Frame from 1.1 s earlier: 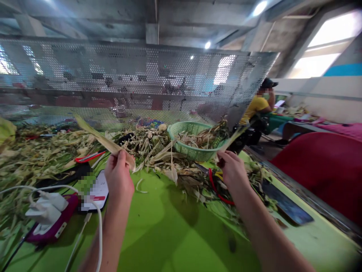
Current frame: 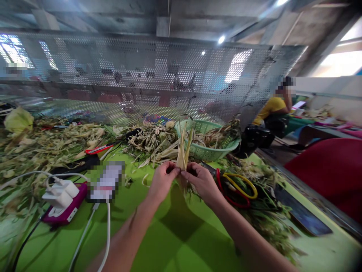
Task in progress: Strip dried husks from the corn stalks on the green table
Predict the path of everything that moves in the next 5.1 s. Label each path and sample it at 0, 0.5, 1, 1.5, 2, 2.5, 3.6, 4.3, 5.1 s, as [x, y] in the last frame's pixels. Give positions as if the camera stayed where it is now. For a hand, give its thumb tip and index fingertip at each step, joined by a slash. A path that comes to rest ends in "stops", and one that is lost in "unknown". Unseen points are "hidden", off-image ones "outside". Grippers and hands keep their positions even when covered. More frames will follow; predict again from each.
pale dried corn husk bunch: [183, 157] [181, 162] [264, 153] [184, 157] [187, 159] [199, 155] [189, 158] [184, 159] [179, 163]
left hand: [180, 168]/[179, 169] [175, 165]/[173, 167] [159, 157]/[157, 162] [179, 167]/[180, 169] [185, 171]/[185, 166] [161, 164]/[160, 159] [182, 167]/[184, 171] [178, 167]/[179, 168] [174, 167]/[175, 166]
right hand: [182, 172]/[183, 172] [180, 175]/[175, 172] [255, 154]/[255, 153] [180, 171]/[181, 170] [184, 168]/[186, 169] [193, 163]/[196, 163] [185, 169]/[189, 169] [181, 173]/[183, 168] [177, 179]/[178, 172]

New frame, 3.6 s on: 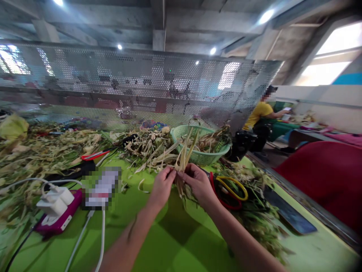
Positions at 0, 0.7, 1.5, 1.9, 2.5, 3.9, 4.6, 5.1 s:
pale dried corn husk bunch: [183, 162] [178, 163] [174, 167] [170, 170] [170, 172] [183, 163] [180, 162] [177, 161]
left hand: [176, 171]/[179, 174] [172, 171]/[174, 172] [169, 171]/[170, 170] [167, 170]/[167, 169] [162, 164]/[163, 168] [185, 180]/[184, 181] [184, 176]/[182, 183] [183, 176]/[181, 180]
right hand: [179, 172]/[183, 173] [175, 177]/[177, 172] [171, 182]/[173, 176] [167, 186]/[169, 184] [169, 187]/[169, 184] [178, 172]/[180, 172] [180, 169]/[180, 174] [183, 168]/[184, 169]

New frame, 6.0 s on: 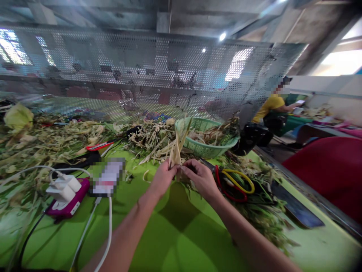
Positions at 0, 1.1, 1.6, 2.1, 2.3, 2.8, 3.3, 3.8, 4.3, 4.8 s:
pale dried corn husk bunch: [176, 151] [166, 147] [149, 145] [171, 147] [172, 151] [171, 150] [166, 148] [188, 157] [196, 159] [194, 159]
left hand: [180, 165]/[179, 165] [174, 158]/[173, 160] [160, 151]/[158, 156] [177, 160]/[175, 164] [177, 161]/[176, 165] [177, 160]/[176, 166] [170, 156]/[171, 160] [187, 176]/[184, 175] [185, 166]/[188, 175] [189, 170]/[194, 179]
right hand: [183, 167]/[183, 170] [187, 166]/[188, 167] [195, 161]/[196, 165] [180, 170]/[179, 174] [180, 172]/[179, 176] [182, 170]/[181, 174] [188, 162]/[190, 170] [184, 164]/[179, 161] [191, 161]/[191, 162] [187, 164]/[190, 164]

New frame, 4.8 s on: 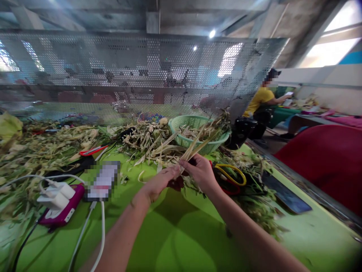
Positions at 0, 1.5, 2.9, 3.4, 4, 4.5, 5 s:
pale dried corn husk bunch: [186, 156] [191, 158] [157, 157] [155, 153] [145, 156] [144, 155] [148, 156]
left hand: [181, 167]/[187, 176] [178, 169]/[180, 171] [156, 147]/[157, 151] [158, 151]/[159, 158] [146, 149]/[147, 156] [145, 148]/[146, 155] [150, 149]/[151, 157]
right hand: [179, 162]/[183, 161] [190, 152]/[192, 156] [159, 175]/[161, 178] [178, 175]/[177, 169] [224, 180]/[219, 165] [210, 167]/[204, 165] [193, 163]/[194, 164]

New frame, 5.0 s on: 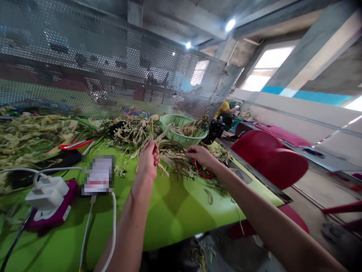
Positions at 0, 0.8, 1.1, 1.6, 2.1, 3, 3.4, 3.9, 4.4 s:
pale dried corn husk bunch: [153, 147] [162, 148] [169, 148] [165, 147] [164, 146] [168, 148] [170, 149] [160, 145] [166, 143]
red and yellow handled scissors: [204, 169] [204, 169] [204, 169] [202, 167] [194, 154] stops
looped black cord: hidden hidden hidden hidden hidden hidden [202, 157] [225, 156] [243, 138]
left hand: [156, 141]/[156, 148] [165, 144]/[165, 151] [173, 147]/[173, 153] [169, 145]/[169, 152] [168, 144]/[167, 151] unknown
right hand: [186, 154]/[186, 155] [182, 151]/[185, 151] [176, 151]/[178, 151] [204, 162]/[200, 158] [203, 156]/[195, 150] [187, 147]/[188, 150] [193, 145]/[191, 146] [228, 142]/[228, 143] [249, 123]/[245, 130]

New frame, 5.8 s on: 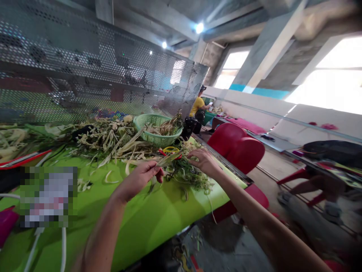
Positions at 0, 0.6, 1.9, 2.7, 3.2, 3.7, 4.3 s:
pale dried corn husk bunch: [161, 163] [144, 159] [159, 161] [147, 158] [146, 157] [150, 160] [149, 161]
left hand: [162, 167]/[164, 175] [149, 156]/[149, 163] [162, 163]/[164, 172] [151, 158]/[153, 163] [151, 155]/[155, 160] [156, 158]/[160, 164] [156, 159]/[154, 166]
right hand: [188, 161]/[188, 159] [199, 173]/[200, 174] [165, 159]/[166, 159] [204, 140]/[202, 137] [163, 158]/[161, 153] [161, 157]/[160, 152] [159, 159]/[157, 159]

